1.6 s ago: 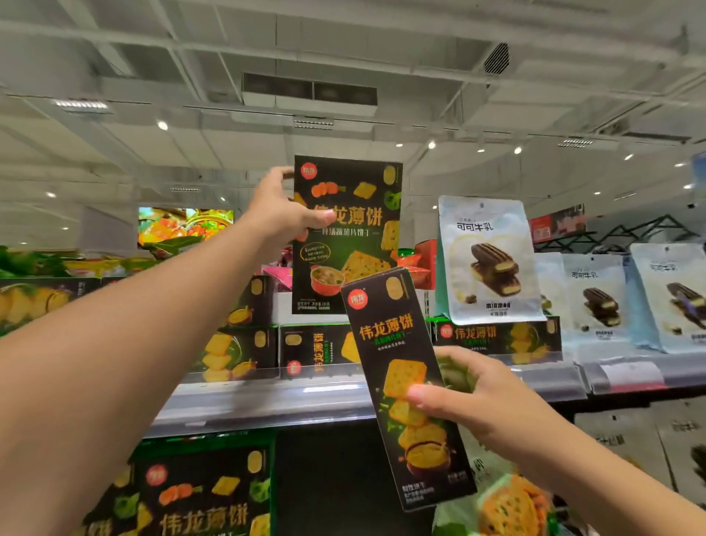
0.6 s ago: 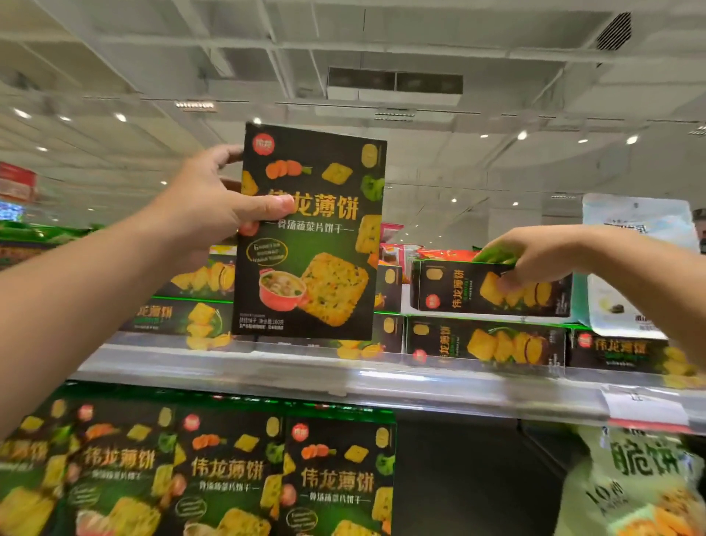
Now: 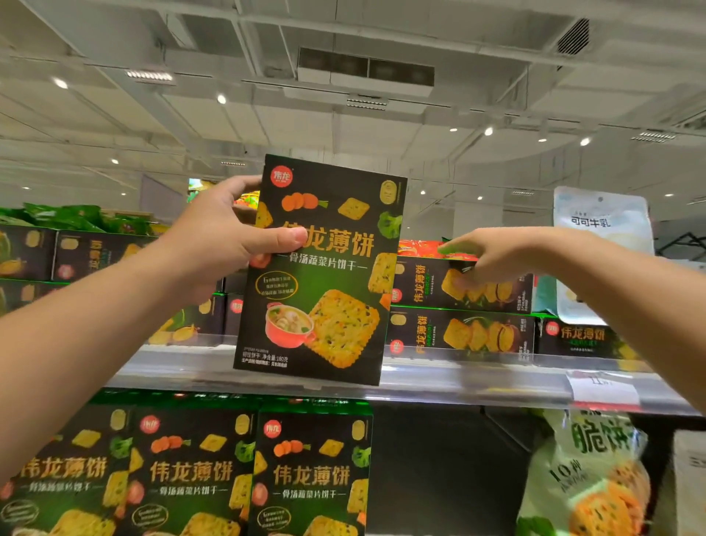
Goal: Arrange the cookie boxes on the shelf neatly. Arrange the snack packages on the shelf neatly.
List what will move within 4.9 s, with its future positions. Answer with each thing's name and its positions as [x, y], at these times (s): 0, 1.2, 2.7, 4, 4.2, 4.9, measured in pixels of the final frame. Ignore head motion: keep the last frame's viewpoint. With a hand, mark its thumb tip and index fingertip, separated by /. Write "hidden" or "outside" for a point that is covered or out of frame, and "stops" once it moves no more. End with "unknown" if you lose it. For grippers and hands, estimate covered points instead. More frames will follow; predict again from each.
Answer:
large black vegetable cracker box: [321, 271] [449, 481] [407, 468] stops
white and blue cocoa milk cookie pouch: [601, 243] [601, 243] [601, 243] [601, 243] [600, 258] [682, 256]
left hand: [303, 239]/[286, 181] [392, 395]/[395, 360] [447, 389]/[435, 389] [609, 376]/[588, 366] [611, 377]/[590, 367] [679, 306]/[625, 263]
right hand: [462, 285]/[438, 260] [483, 497]/[475, 418] [538, 497]/[512, 451] [655, 275]/[647, 258] [627, 273]/[616, 258] [705, 286]/[703, 256]

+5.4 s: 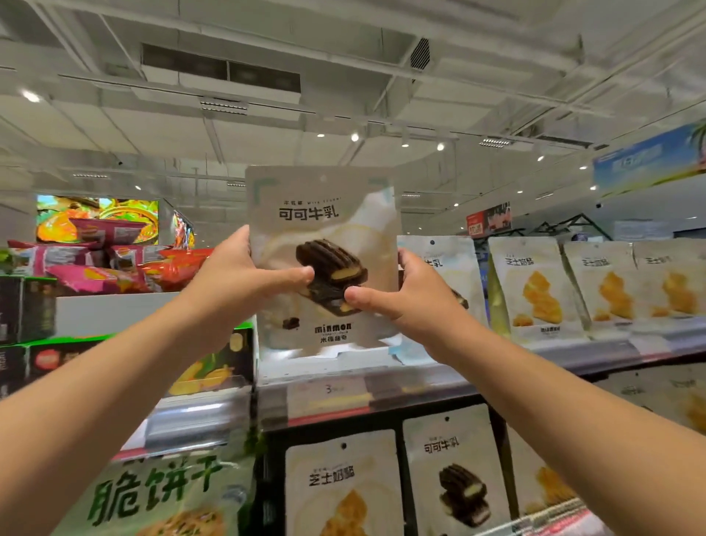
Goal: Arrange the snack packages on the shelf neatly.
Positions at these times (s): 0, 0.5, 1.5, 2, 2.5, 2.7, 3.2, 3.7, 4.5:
white and blue cocoa milk cookie pouch: [323, 260] [326, 280] [326, 304] stops
white cheese cookie pouch: [344, 488] [344, 488] [344, 488] [344, 488] [344, 488] [344, 488] [344, 488] [370, 508] outside
left hand: [311, 279]/[299, 241] [305, 289]/[297, 265] [313, 308]/[275, 245] [338, 405]/[328, 361] [343, 405]/[326, 365] [352, 424]/[351, 381] [321, 469]/[300, 438] [351, 451]/[343, 451] [686, 528]/outside
right hand: [347, 293]/[366, 258] [336, 312]/[350, 297] [354, 333]/[357, 301] [389, 403]/[385, 359] [413, 426]/[397, 375] [416, 429]/[397, 377] [421, 432]/[399, 381] [393, 467]/[384, 411] outside

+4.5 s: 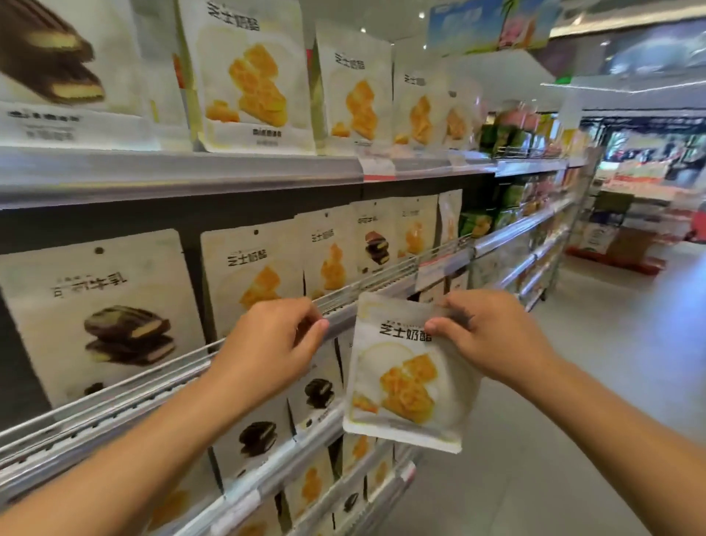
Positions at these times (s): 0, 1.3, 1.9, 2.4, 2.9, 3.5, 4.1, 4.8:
white cheese cookie pouch: [408, 374] [485, 275] [462, 268] [471, 260] [442, 242] [397, 231] [376, 242] [404, 238]
white and blue cocoa milk cookie pouch: [376, 238] [376, 238] [376, 238] [428, 222] [410, 259] [394, 305] stops
left hand: [333, 322]/[329, 332] [451, 247]/[446, 254] [378, 214]/[362, 195] [432, 190]/[423, 195] [415, 210]/[406, 211] [394, 258]/[377, 257] [385, 260]/[369, 261] [381, 264]/[370, 268]
right hand: [422, 323]/[445, 332] [499, 245]/[499, 251] [465, 242]/[470, 243] [484, 230]/[471, 237] [445, 212]/[449, 211] [400, 193]/[400, 192] [374, 207]/[369, 202] [398, 216]/[383, 201]

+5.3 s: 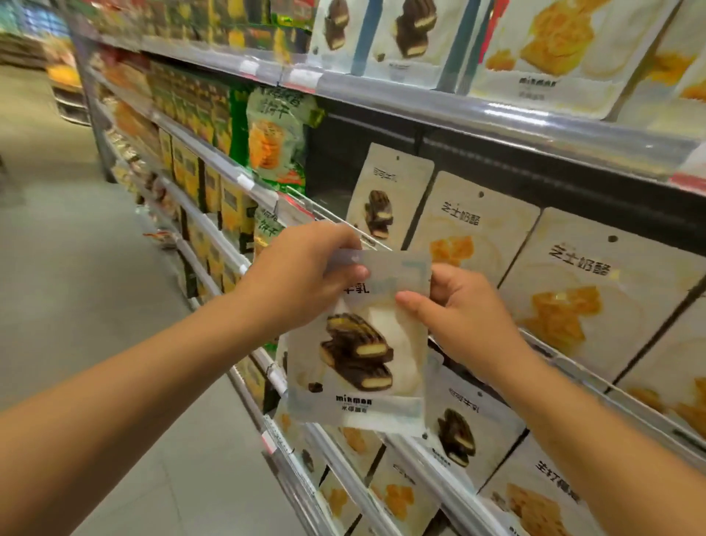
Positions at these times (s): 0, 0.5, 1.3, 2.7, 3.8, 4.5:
white and blue cocoa milk cookie pouch: [359, 340] [276, 221] [328, 160] [366, 195] stops
white coconut cookie pouch: [304, 273] [304, 273] [304, 273] [304, 273] [304, 273] [288, 264]
left hand: [367, 272]/[362, 249] [227, 244]/[223, 234] [301, 167]/[298, 154] [295, 175]/[301, 163] [292, 258]/[288, 249] [290, 249]/[285, 246]
right hand: [399, 294]/[394, 282] [284, 184]/[285, 180] [319, 129]/[314, 117] [332, 161]/[339, 149] [323, 225]/[332, 210] [321, 230]/[331, 211]

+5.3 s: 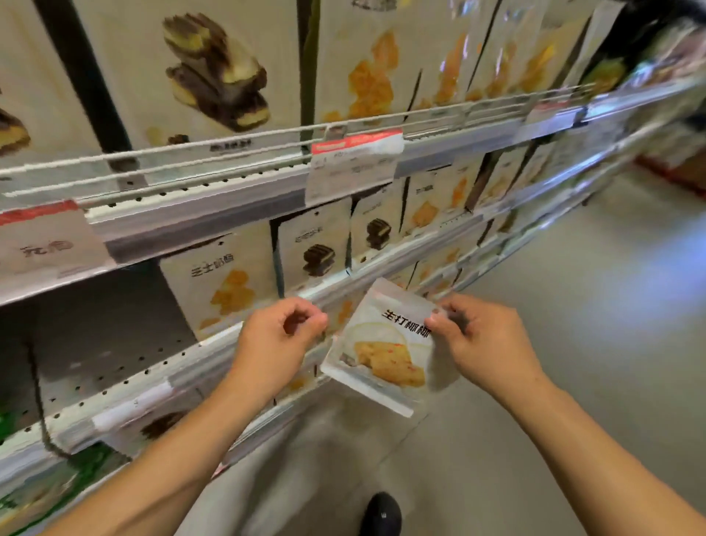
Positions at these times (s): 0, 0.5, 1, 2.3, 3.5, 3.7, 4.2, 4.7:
white coconut cookie pouch: [388, 348] [556, 344] [590, 298] [550, 219] [476, 189] [472, 193] stops
white cheese cookie pouch: hidden [462, 186] [462, 186] [506, 193] [483, 248] [485, 255] [484, 246] [498, 263]
left hand: [323, 319]/[326, 325] [499, 300]/[509, 308] [510, 224]/[512, 220] [514, 167]/[519, 170] [485, 235]/[488, 237] [483, 237]/[487, 237] [484, 232]/[488, 231] [494, 251]/[494, 242]
right hand: [430, 317]/[436, 326] [600, 316]/[600, 325] [624, 264]/[619, 269] [560, 194]/[567, 194] [491, 162]/[488, 163] [484, 168]/[482, 168] [483, 177]/[469, 169] [499, 239]/[489, 240]

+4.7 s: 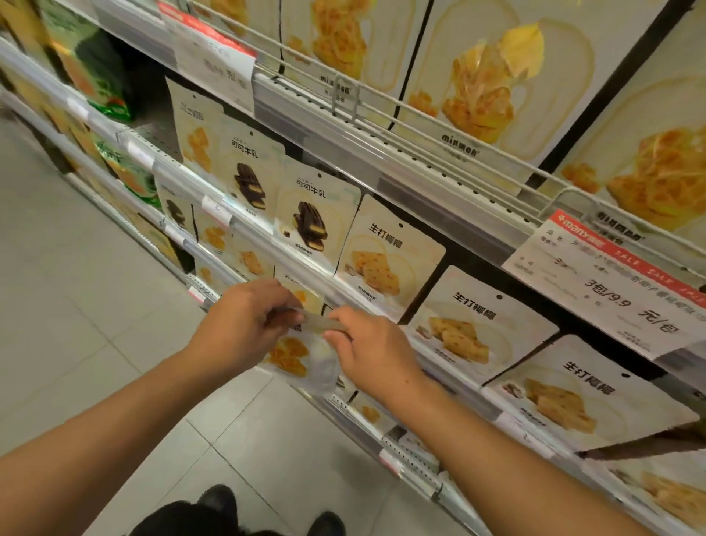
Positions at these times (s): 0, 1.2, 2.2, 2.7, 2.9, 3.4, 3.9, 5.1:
white cheese cookie pouch: [300, 354] [73, 127] [151, 113] [147, 112] [140, 104] [131, 94] hidden hidden
left hand: [296, 321]/[303, 311] [63, 146]/[54, 142] [141, 123]/[144, 116] [140, 127]/[136, 130] [135, 124]/[140, 114] [136, 165]/[118, 167] [164, 318]/[142, 324] outside
right hand: [324, 328]/[326, 322] [90, 101]/[94, 102] [168, 104]/[162, 128] [165, 92]/[175, 120] [157, 89]/[160, 103] [137, 145]/[155, 137] [22, 512]/[49, 515] unknown

